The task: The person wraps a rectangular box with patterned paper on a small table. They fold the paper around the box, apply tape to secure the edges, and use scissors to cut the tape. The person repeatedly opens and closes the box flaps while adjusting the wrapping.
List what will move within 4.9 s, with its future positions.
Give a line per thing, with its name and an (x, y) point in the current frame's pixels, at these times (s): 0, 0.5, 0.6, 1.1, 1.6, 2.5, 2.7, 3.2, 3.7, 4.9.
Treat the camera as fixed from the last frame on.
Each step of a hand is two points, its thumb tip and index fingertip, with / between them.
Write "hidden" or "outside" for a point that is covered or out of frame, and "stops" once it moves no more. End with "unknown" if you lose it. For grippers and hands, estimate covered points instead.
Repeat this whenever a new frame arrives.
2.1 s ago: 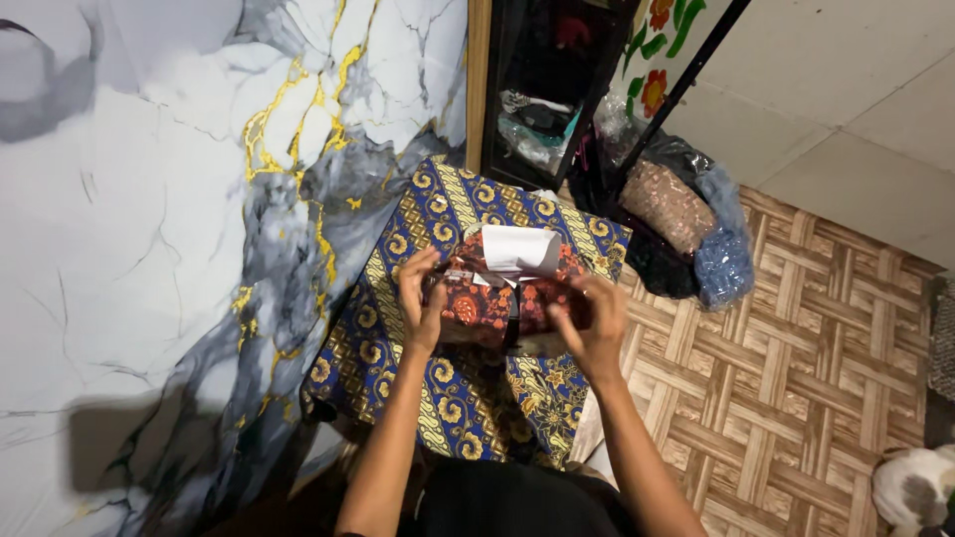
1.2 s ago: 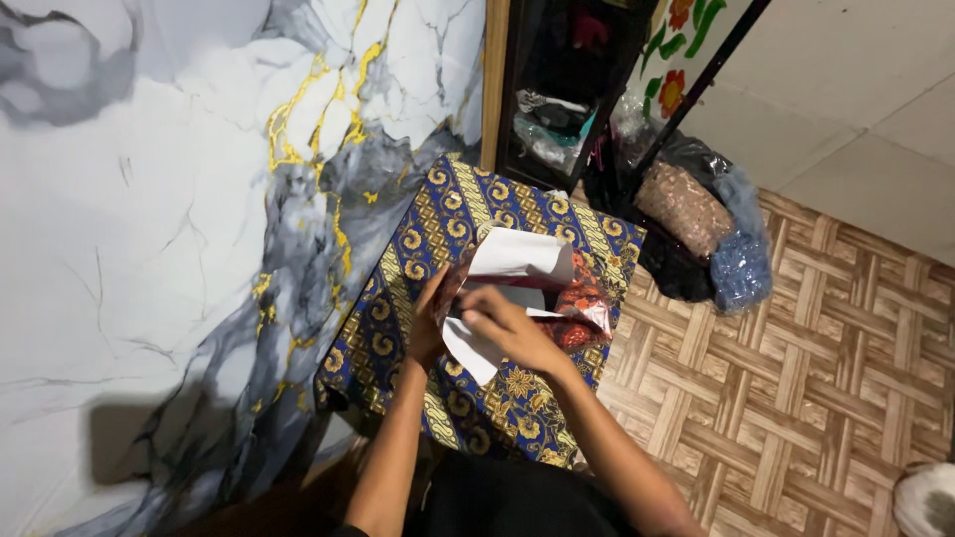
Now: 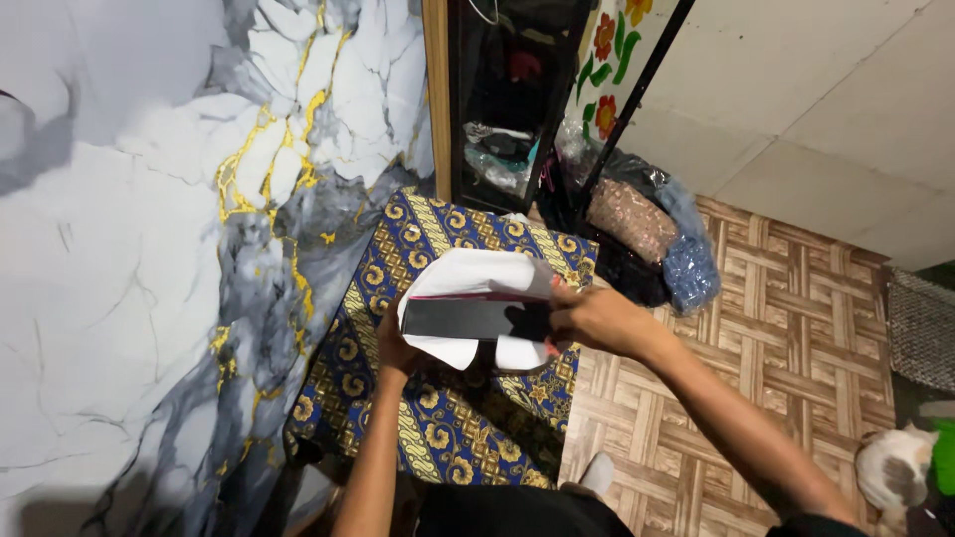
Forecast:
box wrapped in red patterned paper: (477, 315) (484, 308) (484, 303) (487, 308) (488, 300) (457, 313) (456, 311) (456, 310) (454, 316) (435, 332)
left hand: (433, 320)/(411, 291) (437, 314)/(409, 283) (436, 313)/(406, 284) (409, 312)/(411, 291) (454, 319)/(400, 295) (400, 316)/(397, 272) (393, 295)/(390, 264) (409, 306)/(391, 273) (407, 311)/(385, 274) (389, 331)/(380, 264)
right hand: (563, 334)/(562, 331) (529, 339)/(549, 280) (526, 331)/(557, 278) (522, 323)/(573, 271) (528, 318)/(581, 270) (495, 326)/(548, 301) (478, 337)/(541, 307) (477, 336)/(538, 300) (481, 339)/(535, 300) (453, 361)/(509, 330)

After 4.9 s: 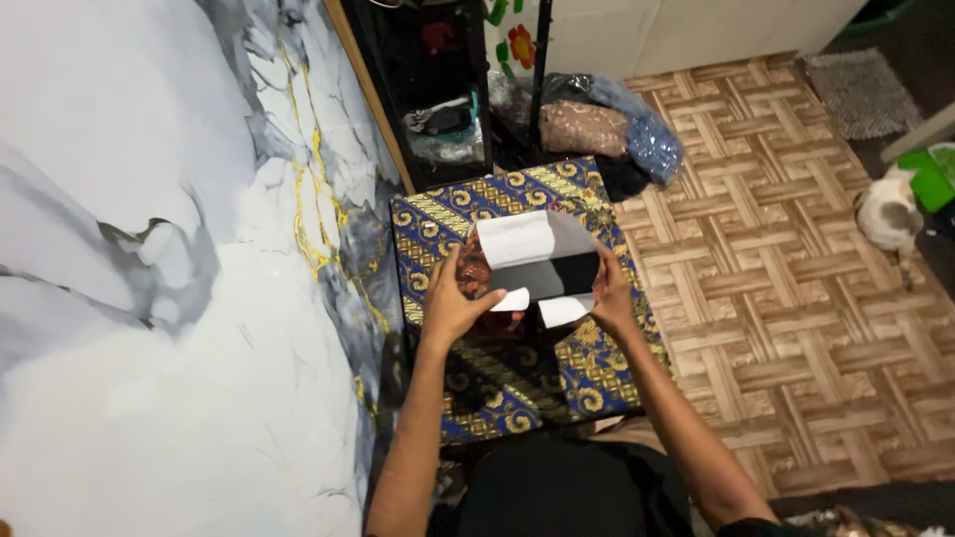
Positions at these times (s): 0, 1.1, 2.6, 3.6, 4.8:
box wrapped in red patterned paper: (534, 277) (518, 281) (518, 285) (519, 277) (510, 286)
left hand: (499, 297)/(452, 249) (427, 284)/(424, 274) (475, 305)/(456, 281) (492, 312)/(445, 296) (386, 317)/(388, 320)
right hand: (562, 293)/(593, 242) (564, 301)/(605, 232) (422, 332)/(423, 294) (613, 306)/(630, 260) (583, 298)/(578, 231)

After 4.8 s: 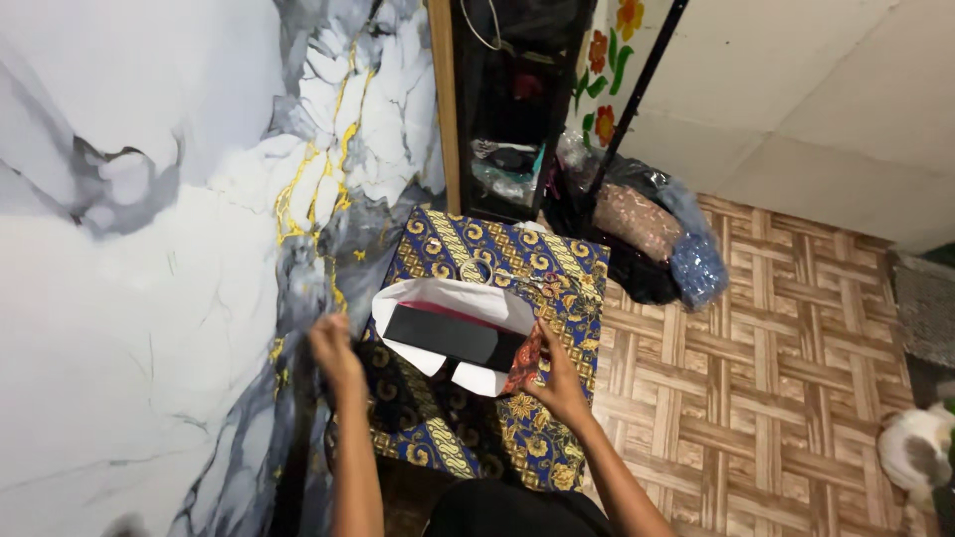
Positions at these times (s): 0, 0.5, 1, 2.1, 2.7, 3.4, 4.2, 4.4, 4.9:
box wrapped in red patterned paper: (457, 337) (471, 330) (488, 325) (475, 329) (492, 328) (498, 329) (495, 335) (493, 339) (488, 340)
left hand: (334, 309)/(341, 312) (402, 331)/(397, 320) (420, 326)/(419, 317) (430, 368)/(429, 330) (448, 346)/(455, 322) (453, 353)/(451, 342) (449, 338)/(446, 333) (452, 333)/(449, 328) (448, 354)/(450, 347)
right hand: (516, 382)/(542, 320) (529, 372)/(546, 320) (542, 362)/(550, 328) (464, 341)/(467, 335) (448, 400)/(457, 332) (459, 354)/(471, 346) (465, 339)/(480, 335) (465, 339)/(479, 340) (458, 346)/(461, 337)

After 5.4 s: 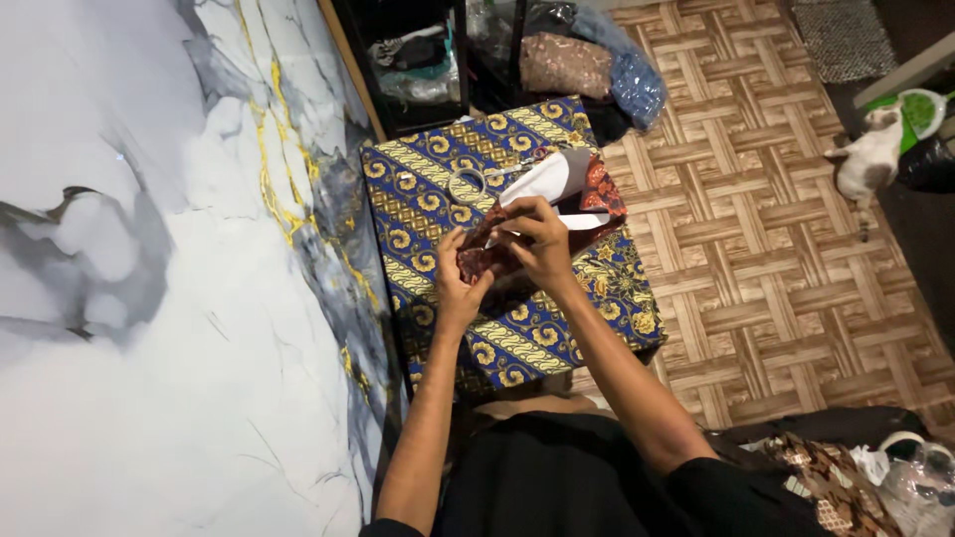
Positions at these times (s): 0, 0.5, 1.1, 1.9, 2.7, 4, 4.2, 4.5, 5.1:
box wrapped in red patterned paper: (537, 224) (534, 232) (539, 229) (540, 233) (527, 233) (516, 240) (509, 237) stops
left hand: (493, 270)/(462, 230) (490, 255)/(473, 229) (485, 256)/(485, 240) (484, 252)/(481, 240) (467, 243)/(468, 233) (468, 238)/(444, 223) (549, 270)/(541, 262) (555, 266)/(557, 241) (548, 262)/(557, 242)
right hand: (493, 236)/(500, 223) (493, 316)/(490, 279) (485, 310)/(494, 260) (499, 313)/(490, 269) (581, 245)/(592, 216) (555, 219)/(594, 194) (553, 223)/(583, 191) (576, 215)/(575, 204) (569, 237)/(575, 226)

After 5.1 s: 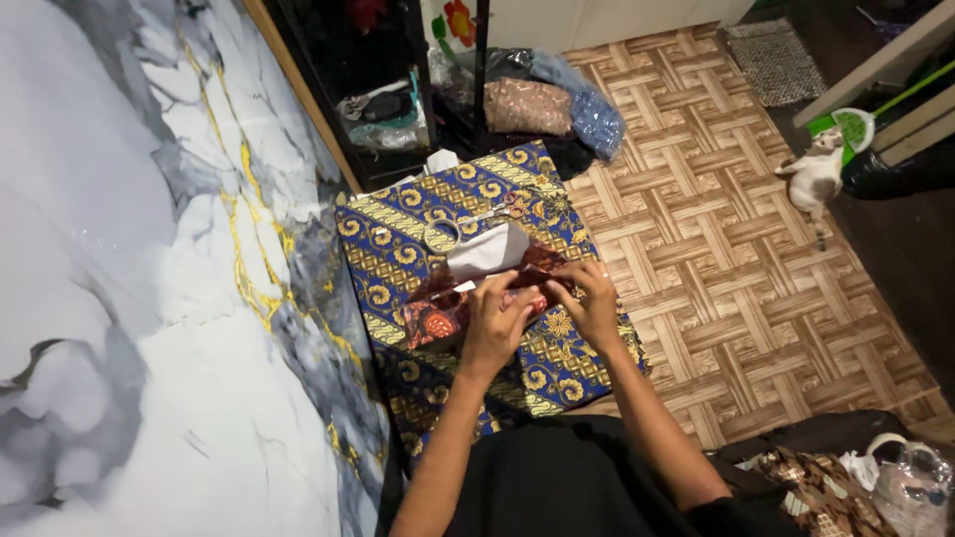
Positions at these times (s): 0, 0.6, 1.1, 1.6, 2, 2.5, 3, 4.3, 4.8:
left hand: (530, 309)/(537, 290) (540, 317)/(537, 291) (534, 311)/(529, 290) (533, 310)/(529, 282) (534, 312)/(528, 279) (520, 306)/(523, 297) (519, 304)/(522, 289) (440, 313)/(443, 275) (449, 311)/(454, 293)
right hand: (548, 282)/(554, 272) (543, 269)/(559, 222) (538, 272)/(528, 252) (538, 253)/(532, 247) (538, 260)/(534, 255) (545, 286)/(537, 272) (536, 289)/(528, 269) (528, 290)/(518, 281) (536, 296)/(535, 296)

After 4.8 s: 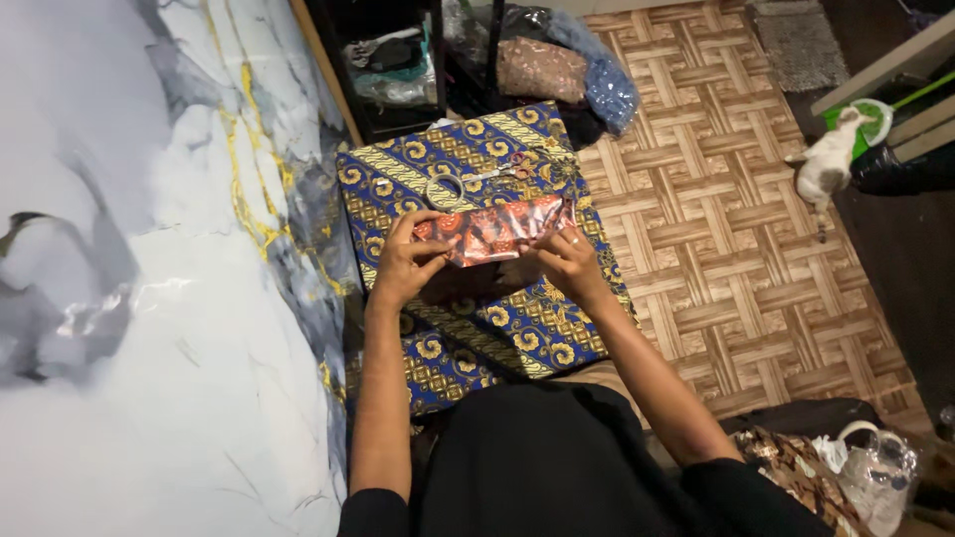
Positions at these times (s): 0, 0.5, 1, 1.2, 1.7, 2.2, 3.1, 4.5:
left hand: (447, 263)/(453, 245) (468, 263)/(451, 254) (468, 298)/(453, 235) (452, 250)/(444, 219) (548, 287)/(544, 269) (548, 279)/(554, 246) (540, 267)/(516, 229) (564, 286)/(569, 241)
right hand: (534, 255)/(534, 255) (536, 271)/(530, 264) (560, 260)/(581, 232) (561, 250)/(574, 224) (567, 225)/(573, 220) (559, 220)/(563, 211) (551, 247)/(564, 227) (553, 281)/(563, 254)

